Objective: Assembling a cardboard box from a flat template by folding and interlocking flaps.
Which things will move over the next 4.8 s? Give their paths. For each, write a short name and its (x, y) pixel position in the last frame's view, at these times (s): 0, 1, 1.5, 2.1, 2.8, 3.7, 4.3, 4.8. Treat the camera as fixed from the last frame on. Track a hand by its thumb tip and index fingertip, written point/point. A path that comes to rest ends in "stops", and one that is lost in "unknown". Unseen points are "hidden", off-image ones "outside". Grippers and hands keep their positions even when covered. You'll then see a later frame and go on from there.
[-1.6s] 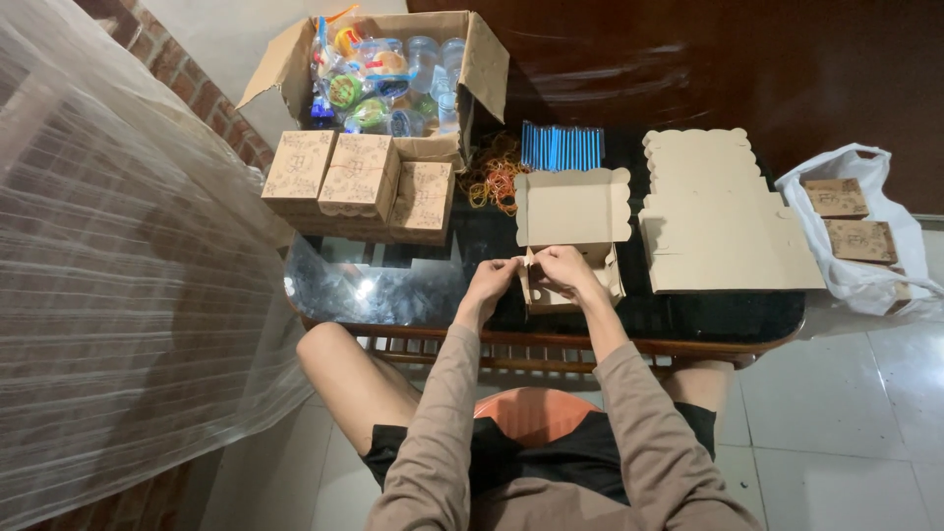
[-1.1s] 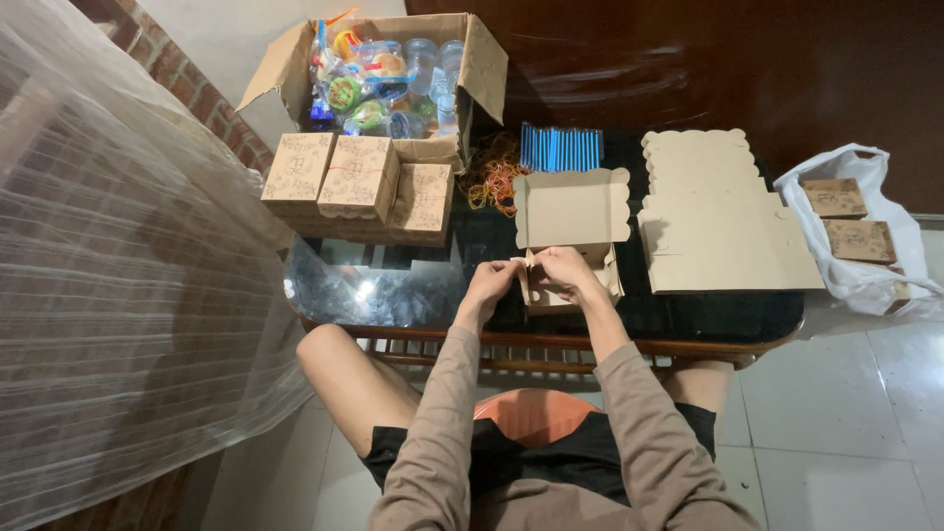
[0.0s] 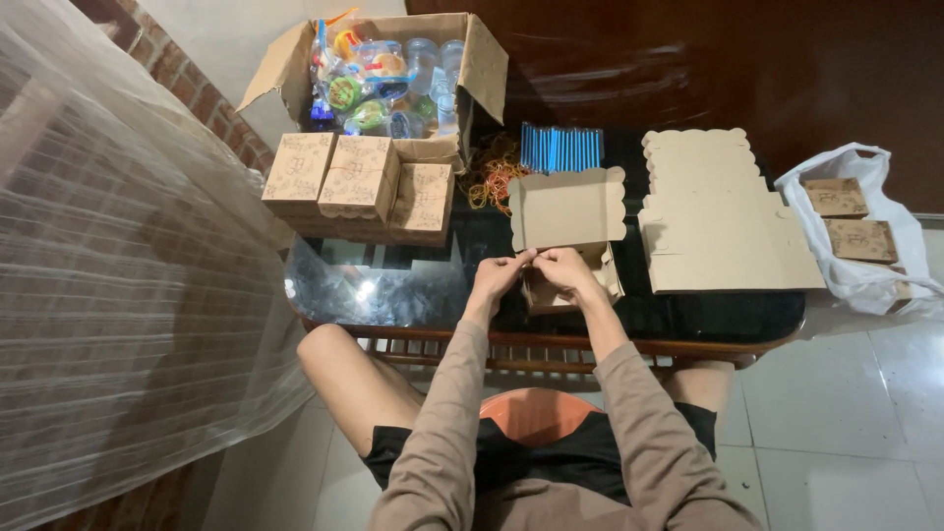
brown cardboard box with scalloped lid: (569, 243) (566, 244) (565, 243) (571, 248) (568, 244) (572, 247) (595, 244) (575, 248)
left hand: (538, 255)/(528, 268) (520, 259)/(523, 257) (535, 262)/(527, 258) (544, 265)/(530, 257) (543, 265)/(530, 260) (551, 262)/(527, 261) (668, 207)/(631, 167) (610, 199)/(612, 191)
right hand: (533, 262)/(534, 265) (525, 264)/(526, 269) (532, 276)/(531, 269) (606, 265)/(631, 250) (634, 233)/(626, 245) (606, 233)/(607, 232) (623, 236)/(621, 235) (609, 237)/(610, 236)

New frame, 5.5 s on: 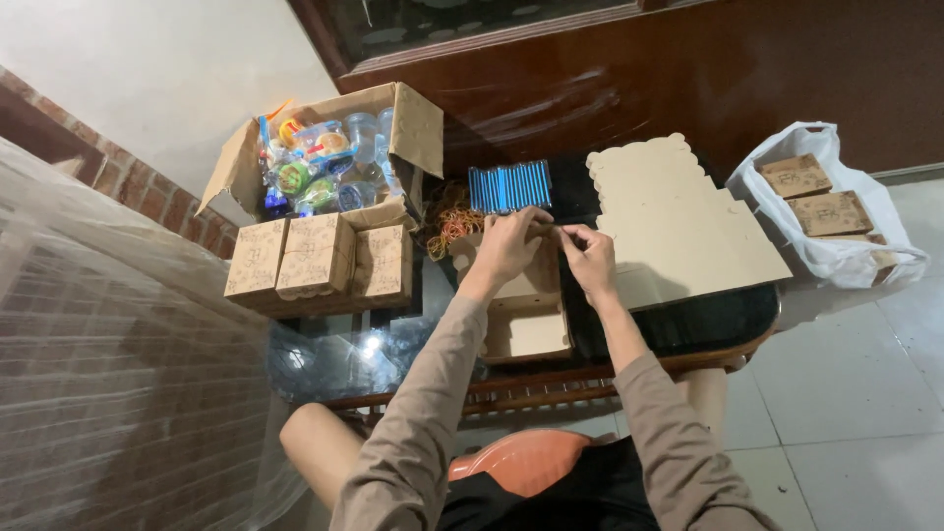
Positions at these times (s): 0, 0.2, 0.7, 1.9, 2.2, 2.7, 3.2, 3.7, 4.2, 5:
brown cardboard box with scalloped lid: (519, 294) (519, 296) (518, 288) (512, 299) (511, 299) (518, 306) (519, 305) (520, 308) (517, 306) (520, 313)
left hand: (541, 242)/(546, 221) (539, 242)/(545, 223) (547, 236)/(541, 219) (437, 248)/(441, 241) (450, 258)/(464, 259) (472, 252)/(476, 247) (477, 252)/(475, 249) (474, 251)/(472, 246) (478, 279)/(475, 273) (504, 284)/(475, 252)
right hand: (557, 230)/(553, 228) (554, 228)/(550, 226) (554, 275)/(558, 274) (547, 231)/(549, 228) (497, 245)/(503, 232) (455, 259)/(465, 246) (479, 254)/(485, 251) (486, 261)/(489, 256) (481, 258)/(482, 256) (479, 264)/(483, 225)

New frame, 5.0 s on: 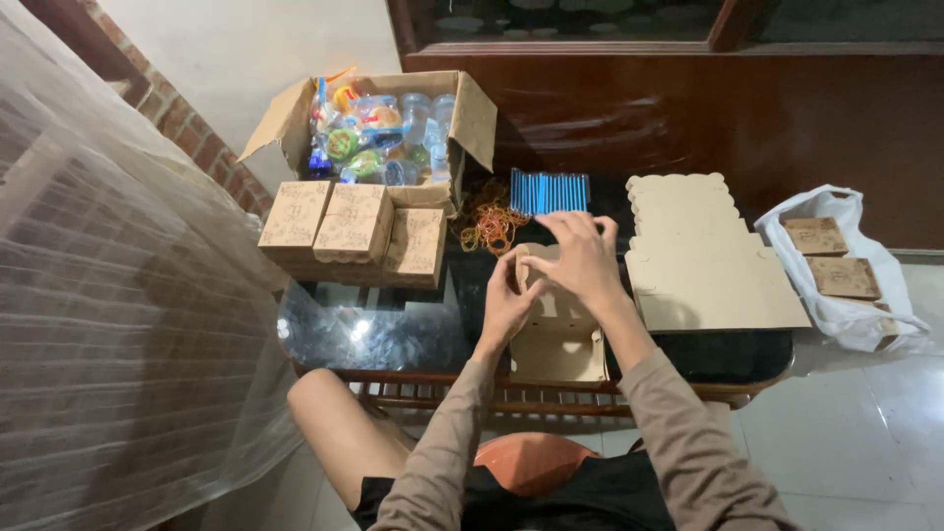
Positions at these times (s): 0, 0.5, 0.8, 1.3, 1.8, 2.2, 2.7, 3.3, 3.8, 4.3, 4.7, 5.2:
left hand: (549, 284)/(525, 249) (517, 263)/(526, 237) (513, 274)/(532, 265) (550, 282)/(556, 271) (594, 277)/(599, 272) (556, 277)/(555, 275) (508, 286)/(512, 271) (527, 270)/(524, 266) (504, 275)/(498, 269) (509, 277)/(513, 262) (505, 264)/(502, 266) (504, 258)/(496, 260)
right hand: (527, 261)/(537, 224) (606, 263)/(602, 246) (620, 270)/(601, 261) (610, 279)/(606, 257) (612, 282)/(611, 268) (606, 280)/(606, 276) (606, 278)/(604, 272) (611, 292)/(610, 270) (608, 292)/(612, 263) (604, 291)/(621, 263) (609, 295)/(616, 266) (602, 278)/(616, 269)

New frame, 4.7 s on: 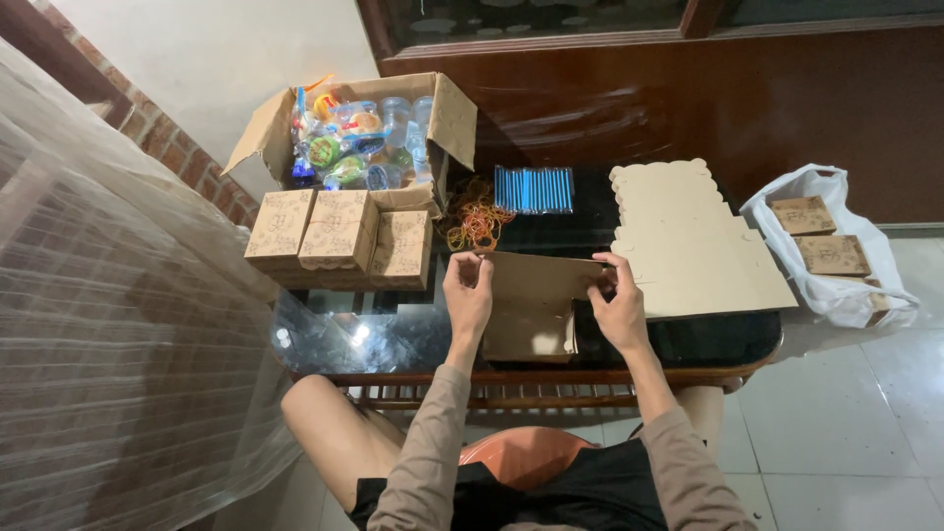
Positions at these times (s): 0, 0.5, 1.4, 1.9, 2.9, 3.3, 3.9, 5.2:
left hand: (486, 261)/(483, 263) (484, 255)/(477, 257) (493, 265)/(492, 247) (503, 265)/(482, 238) (553, 292)/(554, 283) (591, 274)/(582, 267) (580, 281)/(577, 280) (580, 283)/(576, 280)
right hand: (591, 286)/(596, 256) (583, 269)/(597, 260) (582, 272)/(571, 254) (566, 271)/(584, 242) (580, 274)/(581, 262) (590, 282)/(603, 247) (590, 275)/(580, 274) (584, 277)/(580, 272)

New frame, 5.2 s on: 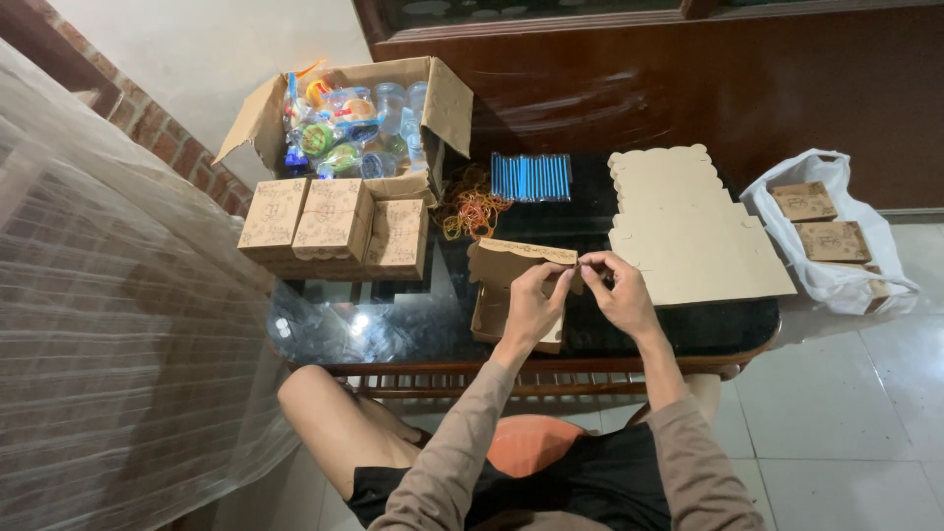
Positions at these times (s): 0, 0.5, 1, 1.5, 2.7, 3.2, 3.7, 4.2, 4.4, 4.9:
left hand: (576, 274)/(573, 271) (575, 275)/(571, 271) (582, 278)/(575, 272) (580, 278)/(575, 274) (577, 276)/(574, 267) (574, 274)/(574, 264) (566, 273)/(561, 260) (488, 279)/(474, 282) (477, 279)/(462, 254) (480, 267)/(477, 257)
right hand: (580, 267)/(576, 263) (575, 268)/(575, 265) (576, 272)/(575, 266) (582, 268)/(576, 266) (581, 267)/(576, 263) (579, 266)/(576, 264) (574, 271)/(581, 272) (584, 261)/(588, 262) (582, 259)/(586, 260) (551, 283)/(557, 288)

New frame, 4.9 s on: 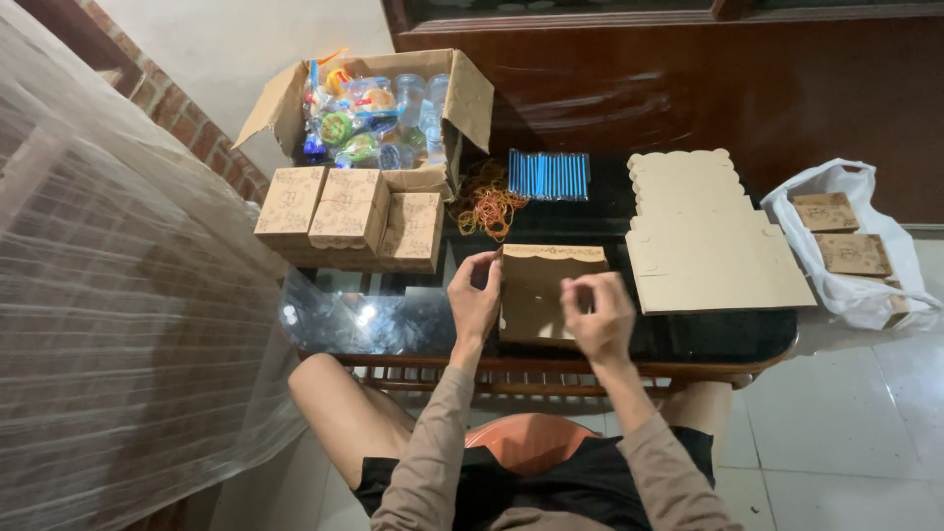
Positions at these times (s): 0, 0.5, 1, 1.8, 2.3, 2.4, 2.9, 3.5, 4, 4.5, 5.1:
brown cardboard box with scalloped lid: (549, 294) (551, 299) (559, 300) (562, 298) (566, 298) (566, 299) (568, 297) (569, 299) (566, 283) (565, 294) (563, 286)
left hand: (498, 262)/(496, 251) (498, 269)/(502, 258) (503, 269)/(507, 262) (502, 261)/(510, 259) (515, 267)/(515, 263) (515, 267)/(515, 263) (525, 273)/(520, 262) (520, 272)/(516, 243) (522, 280)/(515, 247) (528, 296)/(526, 266) (531, 281)/(520, 250)
right hand: (569, 281)/(575, 286) (503, 268)/(514, 266) (505, 264)/(513, 262) (513, 268)/(516, 267) (517, 268)/(519, 271) (517, 271)/(519, 273) (522, 270)/(520, 271) (528, 272)/(532, 278) (547, 290)/(555, 268) (569, 291)/(566, 278) (609, 283)/(617, 253)

